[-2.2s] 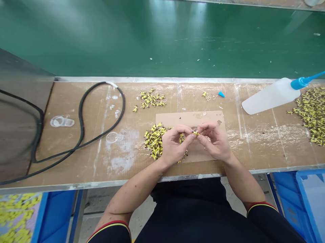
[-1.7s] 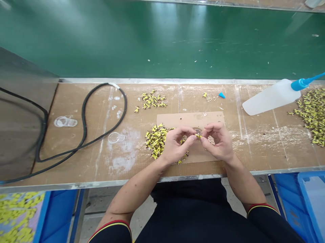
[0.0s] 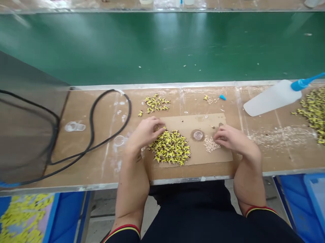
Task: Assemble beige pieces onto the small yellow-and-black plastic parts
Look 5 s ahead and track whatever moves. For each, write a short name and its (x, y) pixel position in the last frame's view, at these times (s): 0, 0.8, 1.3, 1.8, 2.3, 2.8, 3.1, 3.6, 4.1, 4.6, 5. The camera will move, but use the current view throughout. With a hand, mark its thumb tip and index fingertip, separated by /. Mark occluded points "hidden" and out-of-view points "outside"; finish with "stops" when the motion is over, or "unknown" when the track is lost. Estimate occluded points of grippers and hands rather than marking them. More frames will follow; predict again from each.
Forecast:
small yellow-and-black plastic part: hidden hidden hidden (197, 139) (187, 129) (177, 119) (170, 117) (169, 116) (175, 118) (190, 129) (189, 131)
tiny beige piece: hidden (221, 129) (210, 128) (201, 139) (204, 134) (203, 132) (203, 133) (203, 133) (203, 132) (206, 132) (206, 133)
left hand: (165, 129)/(165, 127) (165, 122)/(166, 123) (185, 135)/(184, 135) (200, 142)/(201, 141) (193, 129)/(192, 134) (177, 119)/(180, 119) (174, 119)/(179, 122) (172, 118)/(176, 125) (178, 120)/(183, 120) (193, 131)/(190, 127) (194, 133)/(191, 131)
right hand: (216, 141)/(215, 143) (222, 132)/(225, 136) (210, 130)/(213, 129) (200, 141)/(201, 141) (205, 135)/(201, 138) (206, 133)/(205, 136) (205, 133)/(205, 136) (205, 132)/(206, 136) (205, 132)/(206, 136) (207, 131)/(206, 133) (207, 134)/(206, 135)

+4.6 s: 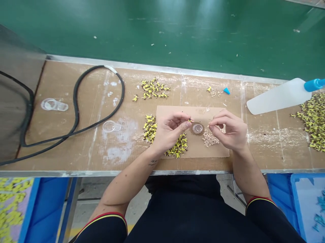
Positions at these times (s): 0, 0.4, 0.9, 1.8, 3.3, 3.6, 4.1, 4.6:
small yellow-and-black plastic part: (191, 121) (190, 123) (195, 124) (184, 115) (201, 129) stops
left hand: (195, 124)/(191, 119) (196, 125)/(192, 123) (198, 133)/(192, 131) (187, 117)/(183, 112) (200, 131)/(201, 130) stops
right hand: (209, 126)/(208, 128) (209, 128)/(208, 129) (210, 128)/(208, 131) (204, 127)/(202, 130) (205, 130)/(203, 134) (204, 130)/(202, 133) stops

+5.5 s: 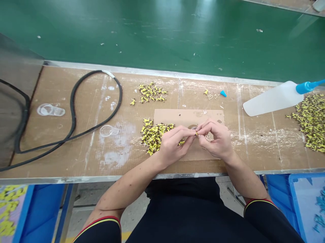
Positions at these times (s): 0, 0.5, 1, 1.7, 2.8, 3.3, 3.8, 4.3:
small yellow-and-black plastic part: (197, 134) (196, 131) (197, 135) (194, 137) (139, 97) stops
small yellow-and-black plastic part: hidden hidden hidden hidden hidden hidden (151, 123) (154, 108)
left hand: (194, 135)/(198, 136) (195, 133)/(195, 132) (195, 137)/(194, 134) (187, 135)/(191, 137) (139, 100)/(138, 99) (146, 122)/(153, 119) (147, 123)/(148, 125) (155, 109)/(155, 107)
right hand: (199, 135)/(199, 138) (198, 135)/(198, 131) (199, 137)/(202, 142) (197, 138)/(199, 146) (214, 128)/(219, 129) (213, 134)/(210, 132) (219, 130)/(216, 134) (214, 125)/(212, 127)

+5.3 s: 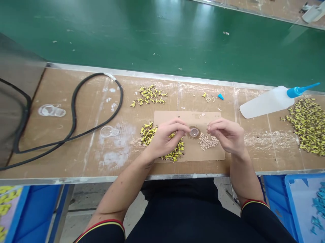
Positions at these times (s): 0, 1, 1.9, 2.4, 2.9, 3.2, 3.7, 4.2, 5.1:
small yellow-and-black plastic part: (188, 131) hidden hidden hidden (192, 132) (196, 136) (197, 135) (197, 137) (195, 135)
tiny beige piece: (207, 130) (195, 136) (199, 132) (199, 132) (203, 133) (200, 135) hidden hidden hidden
left hand: (185, 129)/(191, 135) (192, 136)/(194, 136) (185, 125)/(188, 124) (186, 126)/(187, 126) (194, 134)/(193, 132) (196, 137)/(196, 136) (197, 137)/(197, 137) (196, 138)/(197, 140) (193, 138)/(194, 138)
right hand: (209, 131)/(207, 133) (198, 137)/(197, 139) (202, 132)/(201, 136) (202, 132)/(201, 136) (204, 133)/(204, 136) (202, 137)/(200, 139) (201, 138)/(199, 140) (199, 139)/(201, 141) (196, 141)/(197, 134)

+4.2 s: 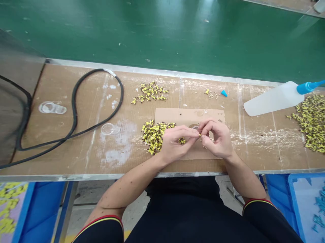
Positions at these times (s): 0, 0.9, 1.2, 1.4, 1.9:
small yellow-and-black plastic part: (200, 135) (198, 134) (197, 136) (198, 134) (182, 117)
left hand: (199, 136)/(200, 139) (196, 136)/(197, 136) (196, 138)/(194, 140) (196, 136)/(198, 135) (176, 119)/(180, 118)
right hand: (202, 137)/(204, 140) (199, 140)/(201, 133) (199, 139)/(201, 141) (200, 137)/(203, 141) (207, 132)/(209, 128)

